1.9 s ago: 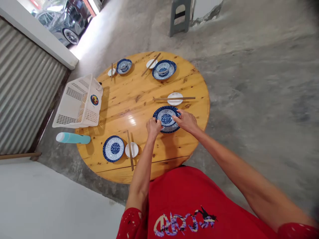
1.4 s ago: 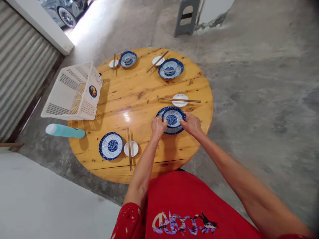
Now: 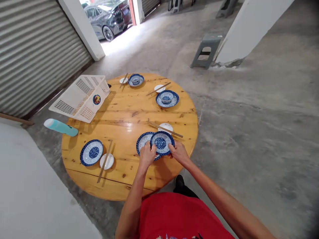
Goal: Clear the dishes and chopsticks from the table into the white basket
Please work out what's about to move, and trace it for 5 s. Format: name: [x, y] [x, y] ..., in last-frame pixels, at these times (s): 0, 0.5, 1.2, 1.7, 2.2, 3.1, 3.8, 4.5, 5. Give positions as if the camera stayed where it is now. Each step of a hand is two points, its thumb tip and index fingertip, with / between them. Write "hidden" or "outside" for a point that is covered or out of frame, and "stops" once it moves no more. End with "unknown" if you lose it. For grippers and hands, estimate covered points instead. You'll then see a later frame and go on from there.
blue and white patterned bowl: [162, 143] [220, 128] [172, 92] [169, 98] [168, 99] [205, 64] [170, 60] [138, 73] [137, 79]
left hand: [154, 144]/[155, 146] [209, 128]/[208, 134] [167, 96]/[164, 97] [165, 100]/[161, 101] [165, 100]/[162, 103] [202, 67]/[197, 69] [168, 62]/[165, 67] [139, 74]/[139, 77] [139, 77]/[138, 82]
right hand: [170, 145]/[170, 150] [227, 132]/[227, 137] [178, 91]/[176, 92] [173, 94]/[172, 96] [171, 96]/[171, 99] [208, 60]/[206, 65] [170, 56]/[171, 60] [138, 70]/[139, 72] [135, 77]/[135, 80]

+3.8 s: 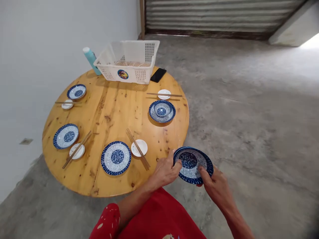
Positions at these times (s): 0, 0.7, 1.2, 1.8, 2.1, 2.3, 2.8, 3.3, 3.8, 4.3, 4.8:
blue and white patterned bowl: [192, 165] [169, 107] [165, 108] [163, 110] [163, 109] [166, 104] [209, 70] [200, 54] [161, 36] [134, 54] [117, 68]
left hand: [179, 159]/[178, 154] [161, 108]/[162, 110] [161, 111]/[157, 111] [158, 112]/[152, 115] [159, 112]/[154, 114] [161, 108]/[154, 109] [203, 73]/[192, 77] [197, 55]/[185, 63] [160, 33]/[153, 38] [134, 56]/[132, 61] [117, 73]/[116, 77]
right hand: [198, 167]/[197, 168] [176, 106]/[174, 108] [170, 104]/[169, 106] [167, 107]/[168, 108] [167, 108]/[165, 110] [170, 102]/[168, 105] [212, 63]/[204, 74] [203, 47]/[200, 57] [164, 31]/[167, 35] [137, 55]/[138, 55] [121, 67]/[121, 68]

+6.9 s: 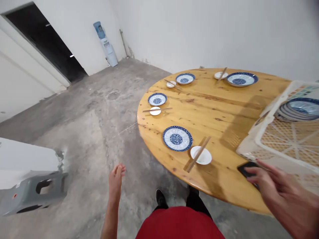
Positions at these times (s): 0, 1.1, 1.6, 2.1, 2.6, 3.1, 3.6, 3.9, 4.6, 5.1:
blue and white patterned plate: [242, 80] [242, 80] [242, 80] [242, 80] [242, 80] [242, 80] [242, 80] [242, 80] [252, 75] [246, 60]
blue and white patterned plate: [185, 79] [185, 79] [185, 79] [185, 79] [185, 79] [185, 79] [185, 79] [185, 79] [185, 79] [191, 80]
left hand: [122, 163]/[123, 164] [108, 136]/[109, 140] [110, 100]/[111, 104] [120, 90]/[119, 94] [134, 79]/[133, 83] [160, 64]/[160, 67] [185, 54]/[186, 58] [216, 49]/[212, 53] [250, 71]/[249, 70] [246, 55]/[244, 55]
right hand: [259, 172]/[249, 163] [129, 118]/[127, 120] [120, 102]/[120, 104] [130, 83]/[129, 85] [144, 73]/[144, 74] [154, 66]/[154, 68] [170, 62]/[171, 67] [175, 63]/[175, 68] [184, 73]/[180, 77] [188, 75]/[184, 77]

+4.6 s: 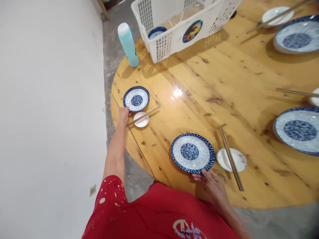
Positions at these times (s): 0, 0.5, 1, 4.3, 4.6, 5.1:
blue and white patterned plate: [136, 99] [138, 101] [188, 144] [309, 130] outside outside
blue and white patterned plate: [192, 153] [189, 145] hidden hidden hidden hidden
left hand: [130, 107]/[130, 108] [126, 112]/[127, 114] [169, 145]/[168, 150] [282, 125]/[273, 125] outside outside
right hand: [199, 168]/[202, 172] [197, 156]/[197, 161] [214, 159]/[204, 163] outside outside unknown

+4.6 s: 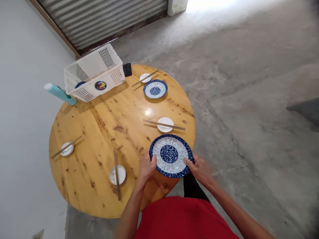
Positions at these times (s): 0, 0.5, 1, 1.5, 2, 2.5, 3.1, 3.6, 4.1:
blue and white patterned plate: [171, 155] [247, 140] [210, 99] [172, 87] [159, 89] [158, 94] [158, 94] [160, 91] [175, 73]
left hand: [153, 155]/[154, 156] [215, 143]/[215, 144] [192, 109]/[192, 110] [163, 96]/[163, 99] [154, 97]/[154, 102] unknown
right hand: [185, 158]/[186, 163] [271, 141]/[273, 148] [225, 93]/[229, 99] [181, 79]/[184, 82] [164, 81]/[168, 82] [163, 85]/[163, 86] [161, 88]/[160, 89] unknown

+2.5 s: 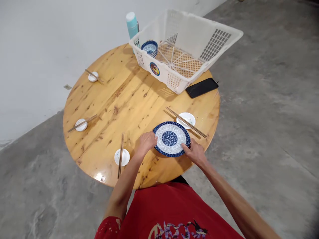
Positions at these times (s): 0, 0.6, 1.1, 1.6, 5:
blue and white patterned plate: [171, 139] [168, 140] [167, 142] [191, 162] [180, 73]

